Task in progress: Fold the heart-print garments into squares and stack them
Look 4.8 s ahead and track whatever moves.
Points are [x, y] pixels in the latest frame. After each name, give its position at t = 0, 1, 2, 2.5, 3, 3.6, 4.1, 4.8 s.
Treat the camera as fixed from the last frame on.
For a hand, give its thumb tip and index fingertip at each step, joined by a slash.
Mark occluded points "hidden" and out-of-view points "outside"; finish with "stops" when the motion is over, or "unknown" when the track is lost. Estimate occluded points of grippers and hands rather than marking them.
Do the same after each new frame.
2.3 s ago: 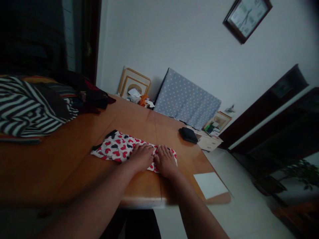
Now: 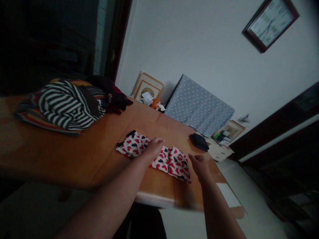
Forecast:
white garment with red and black hearts: [153, 154] [152, 152] [157, 156] [161, 158] [161, 158] [170, 160] [174, 162] [171, 161]
left hand: [164, 141]/[165, 144] [172, 162]/[174, 153] [150, 133]/[147, 129] [137, 141]/[126, 136] [138, 144]/[133, 141] [162, 145]/[160, 137] [173, 155]/[167, 153] [170, 162]/[173, 159]
right hand: [189, 155]/[193, 162] [186, 164]/[188, 166] [196, 165]/[193, 168] [195, 167]/[191, 168] [196, 167]/[192, 168] [195, 166]/[191, 166] stops

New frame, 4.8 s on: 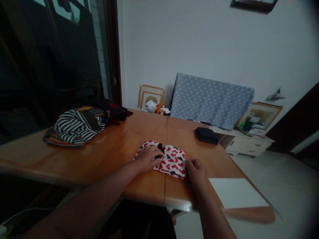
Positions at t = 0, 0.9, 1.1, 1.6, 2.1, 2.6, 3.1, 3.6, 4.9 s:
white garment with red and black hearts: [163, 159] [161, 157] [157, 155] [149, 156] [146, 154] stops
left hand: [161, 159]/[164, 156] [161, 161]/[162, 160] [160, 157]/[163, 159] [140, 134]/[152, 139] unknown
right hand: [188, 160]/[187, 164] [173, 153]/[176, 155] [166, 149]/[168, 150] [148, 148]/[149, 150] [151, 146]/[151, 145] [148, 150]/[148, 144] [148, 145]/[152, 146] [146, 148]/[148, 151] [143, 149]/[142, 151]

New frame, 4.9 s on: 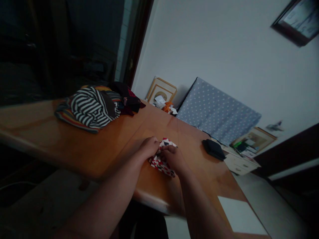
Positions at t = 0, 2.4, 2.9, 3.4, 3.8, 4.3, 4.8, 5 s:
white garment with red and black hearts: [163, 157] [177, 160] [171, 179] stops
left hand: [159, 143]/[159, 147] [170, 159]/[170, 149] [163, 169]/[161, 164] [170, 199]/[176, 186] [170, 182]/[168, 180] [173, 190]/[173, 180] [171, 189]/[169, 183] [171, 189]/[170, 184]
right hand: [163, 151]/[160, 153] [208, 168]/[195, 168] [187, 187]/[184, 187] [197, 204]/[192, 200] [190, 205]/[190, 204] [184, 200]/[184, 200] [178, 200]/[180, 208] [179, 203]/[181, 209]

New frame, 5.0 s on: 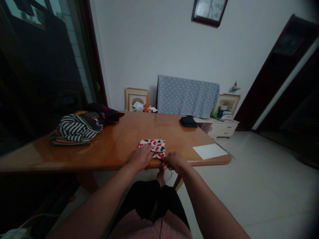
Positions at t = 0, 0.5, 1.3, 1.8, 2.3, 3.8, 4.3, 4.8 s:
left hand: [153, 153]/[153, 152] [150, 156]/[153, 150] [147, 146]/[149, 145] [146, 155]/[151, 149] [143, 156]/[148, 146] [151, 142]/[153, 141] [158, 144]/[159, 140] [159, 145]/[160, 140]
right hand: [161, 159]/[163, 161] [165, 158]/[166, 159] [162, 148]/[165, 145] [164, 145]/[166, 145] [160, 143]/[163, 147] [171, 145]/[170, 148] [165, 144]/[166, 146] [165, 136]/[165, 137]

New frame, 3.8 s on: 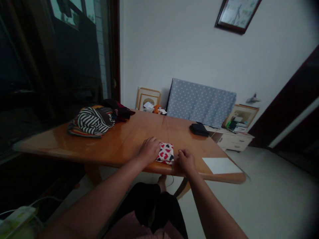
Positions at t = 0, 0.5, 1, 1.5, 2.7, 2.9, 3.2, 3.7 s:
left hand: [161, 146]/[162, 145] [167, 148]/[168, 144] [168, 150]/[169, 144] [170, 151]/[170, 144] [172, 158]/[175, 148] [168, 152]/[174, 147] [161, 150]/[162, 144] [147, 139]/[149, 141]
right hand: [180, 151]/[178, 154] [174, 149]/[174, 152] [175, 141]/[175, 142] [172, 142]/[172, 146] [163, 141]/[163, 139] [163, 143]/[164, 140] [162, 148]/[164, 143] [162, 148]/[164, 145]

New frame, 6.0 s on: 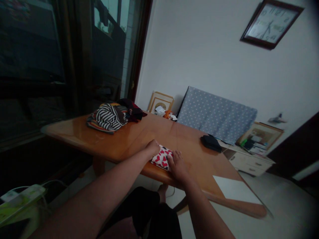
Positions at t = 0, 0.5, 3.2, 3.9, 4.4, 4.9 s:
white garment with red and black hearts: [163, 157] [166, 161] [168, 158] [187, 151] [204, 148] [217, 138]
left hand: [161, 148]/[161, 147] [173, 155]/[175, 151] unknown
right hand: [169, 156]/[173, 152] [170, 157]/[171, 151] [175, 162]/[178, 165] [199, 154]/[200, 158] [213, 151]/[212, 153] [226, 147]/[220, 149]

